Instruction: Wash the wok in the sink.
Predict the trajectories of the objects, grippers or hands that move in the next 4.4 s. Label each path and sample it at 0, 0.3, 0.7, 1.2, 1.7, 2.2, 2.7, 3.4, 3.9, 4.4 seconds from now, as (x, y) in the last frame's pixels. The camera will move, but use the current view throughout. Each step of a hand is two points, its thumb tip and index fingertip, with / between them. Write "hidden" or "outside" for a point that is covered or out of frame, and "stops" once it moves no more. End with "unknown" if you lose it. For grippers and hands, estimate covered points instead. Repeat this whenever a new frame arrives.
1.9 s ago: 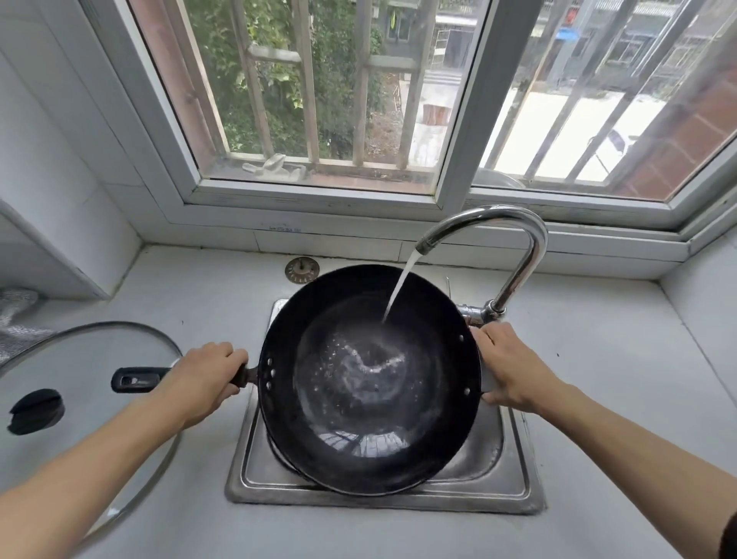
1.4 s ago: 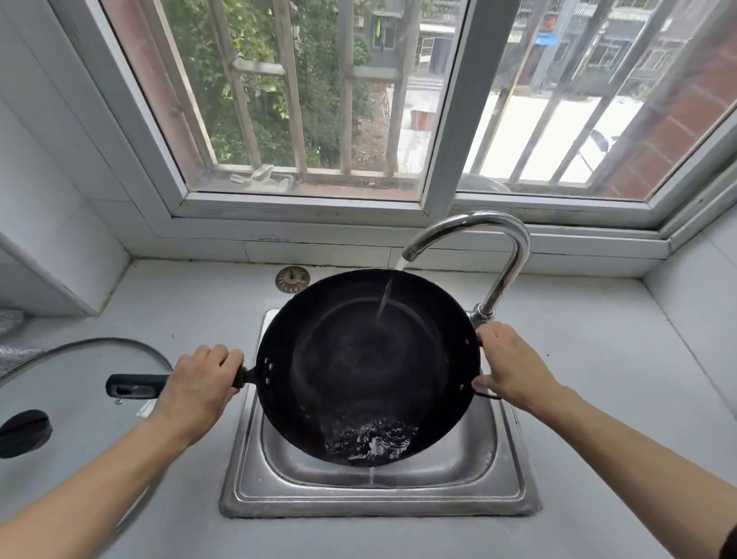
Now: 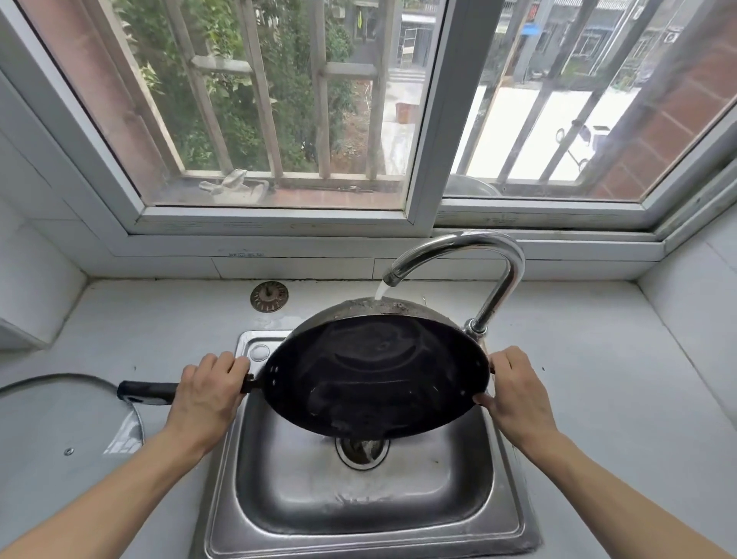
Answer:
black wok: (375, 371) (394, 374) (427, 378) (426, 375) (367, 364) (321, 360) (304, 360) (298, 378) (339, 392) (357, 406)
left hand: (225, 401)/(232, 388) (240, 386)/(251, 369) (274, 354)/(287, 341) (285, 341)/(290, 332) (225, 373)/(228, 355) (175, 409)/(172, 388) (157, 441)/(151, 420) (145, 485)/(138, 460) (189, 469)/(185, 446) (199, 436)/(204, 405)
right hand: (478, 402)/(490, 377) (491, 420)/(509, 394) (518, 440)/(542, 417) (518, 439)/(541, 415) (472, 410)/(483, 379) (432, 375)/(436, 347) (417, 357)/(420, 326) (426, 363)/(423, 335) (466, 385)/(465, 360) (480, 378)/(473, 354)

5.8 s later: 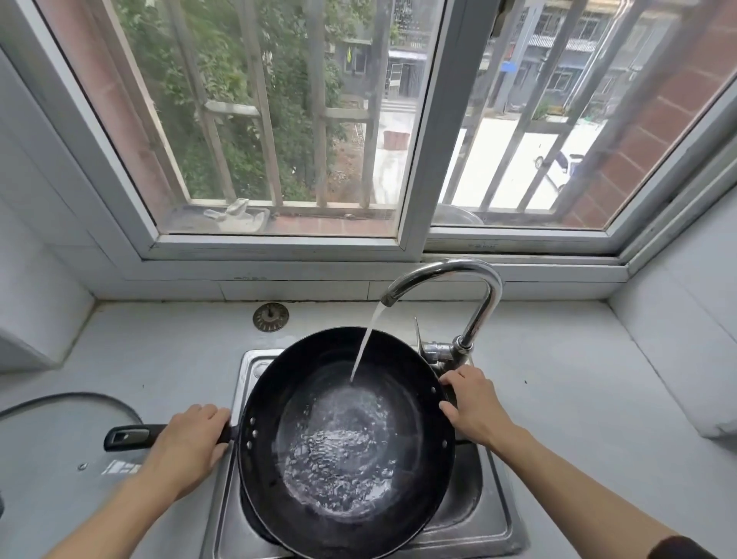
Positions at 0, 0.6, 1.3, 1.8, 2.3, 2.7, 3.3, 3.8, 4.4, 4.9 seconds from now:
black wok: (347, 441) (347, 436) (348, 436) (350, 444) (347, 443) (349, 442) (350, 443) (358, 442) (368, 468) (369, 471)
chrome faucet lever: (418, 335) (418, 335) (415, 324) (425, 321) (424, 329) stops
left hand: (233, 442)/(232, 422) (234, 439)/(232, 423) (234, 439)/(232, 423) (232, 441)/(232, 423) (232, 441)/(232, 421) (228, 438)/(229, 422) (194, 463)/(213, 437) (207, 436)/(217, 423) (203, 453)/(213, 449) (208, 453)/(211, 458)
right hand: (440, 398)/(440, 379) (402, 357)/(411, 324) (406, 349)/(411, 319) (411, 346)/(422, 319) (461, 446)/(432, 364) (457, 446)/(432, 362) (461, 437)/(439, 375) (490, 411)/(467, 393) (512, 439)/(484, 413) (507, 434)/(475, 408)

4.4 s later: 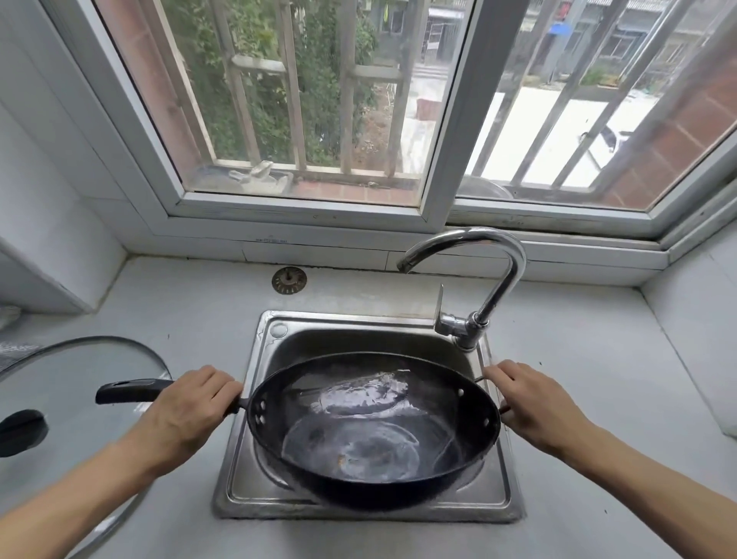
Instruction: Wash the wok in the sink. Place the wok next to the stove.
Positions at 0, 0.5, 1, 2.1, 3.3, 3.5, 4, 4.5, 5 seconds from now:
black wok: (373, 429) (374, 431) (375, 441) (375, 461) (405, 527) outside outside hidden hidden
left hand: (220, 399)/(229, 396) (224, 400)/(226, 405) (219, 416)/(220, 419) (209, 434)/(213, 437) (189, 510)/(210, 495) (174, 491)/(199, 488) (229, 537)/(253, 529) outside unknown
right hand: (519, 415)/(493, 388) (515, 410)/(485, 382) (515, 414)/(484, 381) (525, 424)/(496, 396) (592, 492)/(540, 454) outside/(588, 509) outside unknown

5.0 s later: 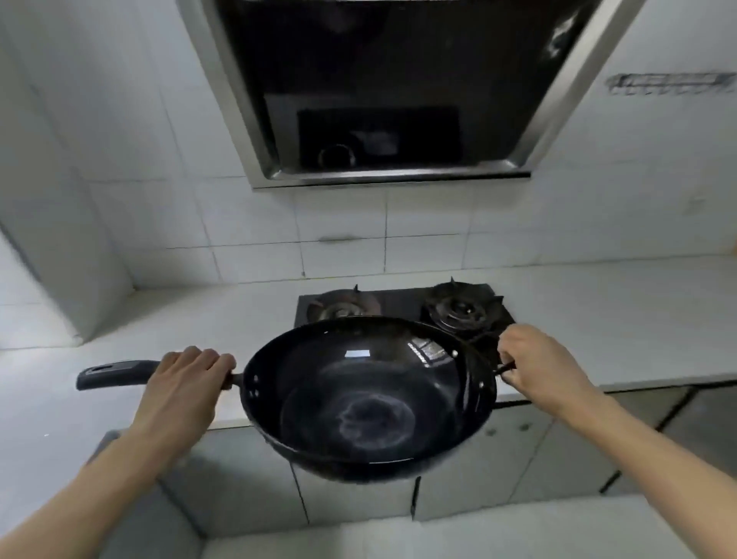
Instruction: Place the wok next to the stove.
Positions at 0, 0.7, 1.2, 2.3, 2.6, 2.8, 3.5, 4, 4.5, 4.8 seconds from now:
black wok: (368, 399) (584, 351) (711, 355) (628, 295) (619, 290) (617, 293) (592, 289) (582, 294) stops
left hand: (204, 398)/(220, 382) (450, 311)/(466, 298) (568, 306)/(582, 298) (539, 282)/(546, 275) (540, 291)/(546, 282) (544, 300)/(550, 291) (529, 305)/(531, 296) (524, 316)/(525, 306) (536, 326)/(529, 316) (543, 322)/(542, 319)
right hand: (508, 378)/(515, 370) outside outside (721, 311)/(723, 300) (687, 295)/(689, 284) (674, 291)/(676, 282) (642, 274)/(638, 273) (634, 277)/(627, 276) (619, 277)/(607, 273) (613, 288)/(605, 278)

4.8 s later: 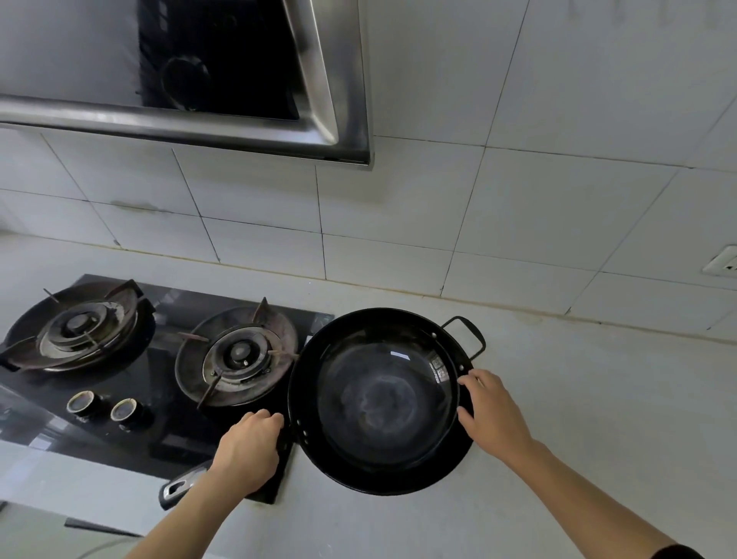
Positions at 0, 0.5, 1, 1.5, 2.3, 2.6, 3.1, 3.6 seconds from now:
black wok: (381, 401) (378, 395) (360, 401) (366, 401) (383, 402) (392, 416) (391, 416) (390, 409)
left hand: (268, 443)/(277, 435) (304, 480)/(295, 477) (310, 530)/(310, 501) (359, 547)/(357, 512) (378, 557)/(382, 521) outside/(395, 551) (327, 516)/(342, 454) (333, 512)/(344, 444)
right hand: (458, 403)/(459, 378) (444, 441)/(450, 413) (400, 524)/(413, 487) (430, 533)/(445, 485) outside/(391, 552) outside outside outside

